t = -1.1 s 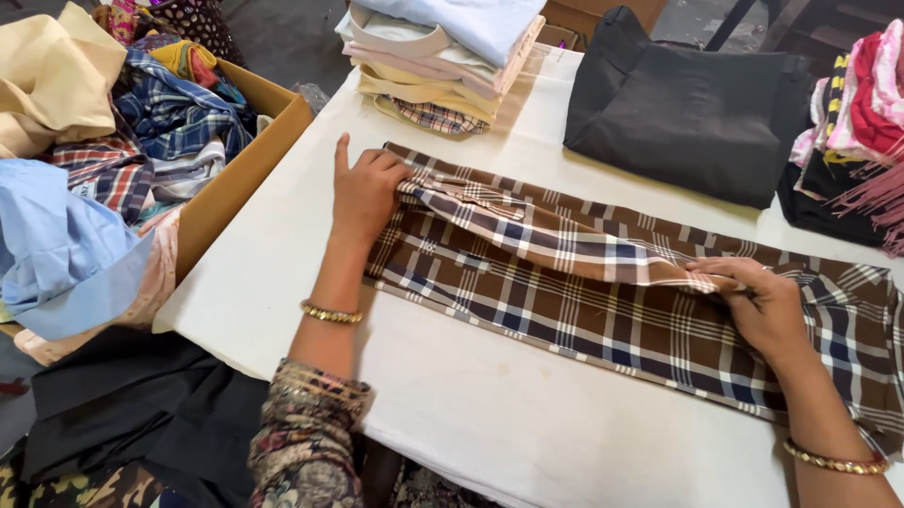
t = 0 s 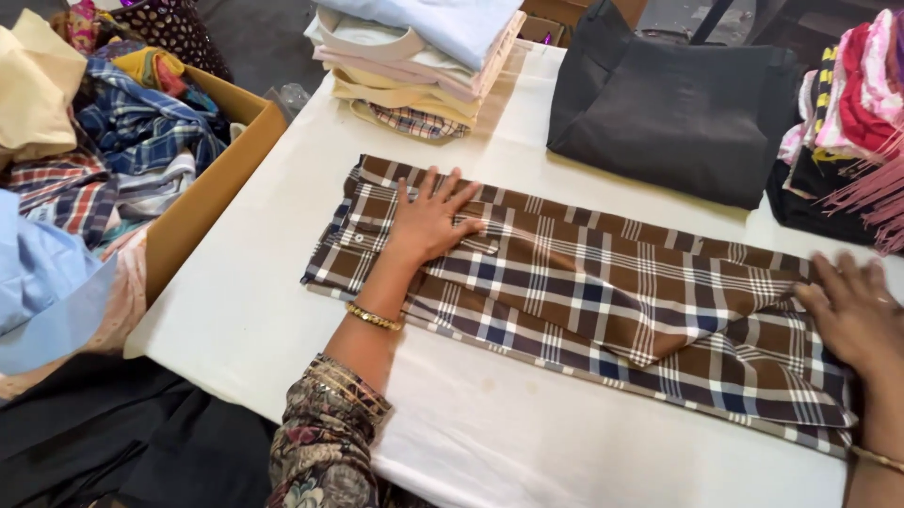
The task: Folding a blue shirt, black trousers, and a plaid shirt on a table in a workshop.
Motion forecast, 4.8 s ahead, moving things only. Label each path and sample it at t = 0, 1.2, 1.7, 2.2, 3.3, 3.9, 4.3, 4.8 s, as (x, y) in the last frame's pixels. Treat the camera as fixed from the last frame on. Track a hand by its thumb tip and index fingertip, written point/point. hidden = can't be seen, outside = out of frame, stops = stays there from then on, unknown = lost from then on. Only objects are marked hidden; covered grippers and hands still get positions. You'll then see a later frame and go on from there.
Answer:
brown plaid shirt: (586, 296) (599, 293) (603, 290) (602, 288) (639, 307) (637, 298) (650, 297) (645, 292)
left hand: (485, 226)/(480, 182) (397, 195)/(370, 162) (387, 206)/(345, 196) (400, 200)/(386, 186) (499, 186)/(492, 145) (489, 252)/(492, 188) (516, 284)/(517, 241) (462, 226)/(469, 224)
right hand: (795, 289)/(812, 254) (626, 318)/(632, 264) (476, 294)/(474, 236) (436, 212)/(462, 177) (524, 202)/(513, 194) (522, 218)/(528, 185) (529, 210)/(552, 179) (486, 253)/(490, 210)

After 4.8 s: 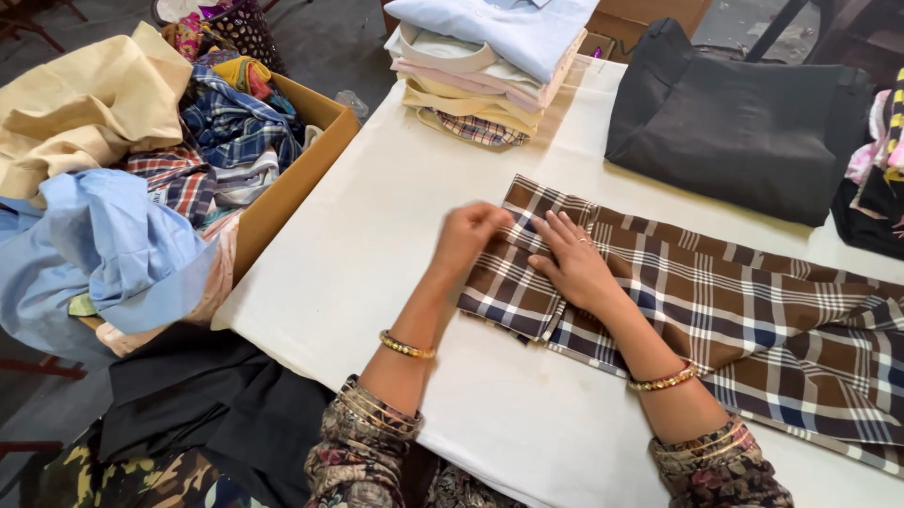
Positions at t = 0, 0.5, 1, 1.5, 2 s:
brown plaid shirt: (692, 303) (690, 308) (692, 310) (713, 326) (783, 344)
left hand: (508, 229)/(514, 228) (511, 232)/(504, 234) (504, 229)/(499, 230) (534, 231)/(527, 221) (679, 274)/(673, 252)
right hand: (531, 256)/(537, 215) (527, 260)/(534, 222) (523, 286)/(531, 234) (556, 269)/(558, 242) (658, 281)/(665, 262)

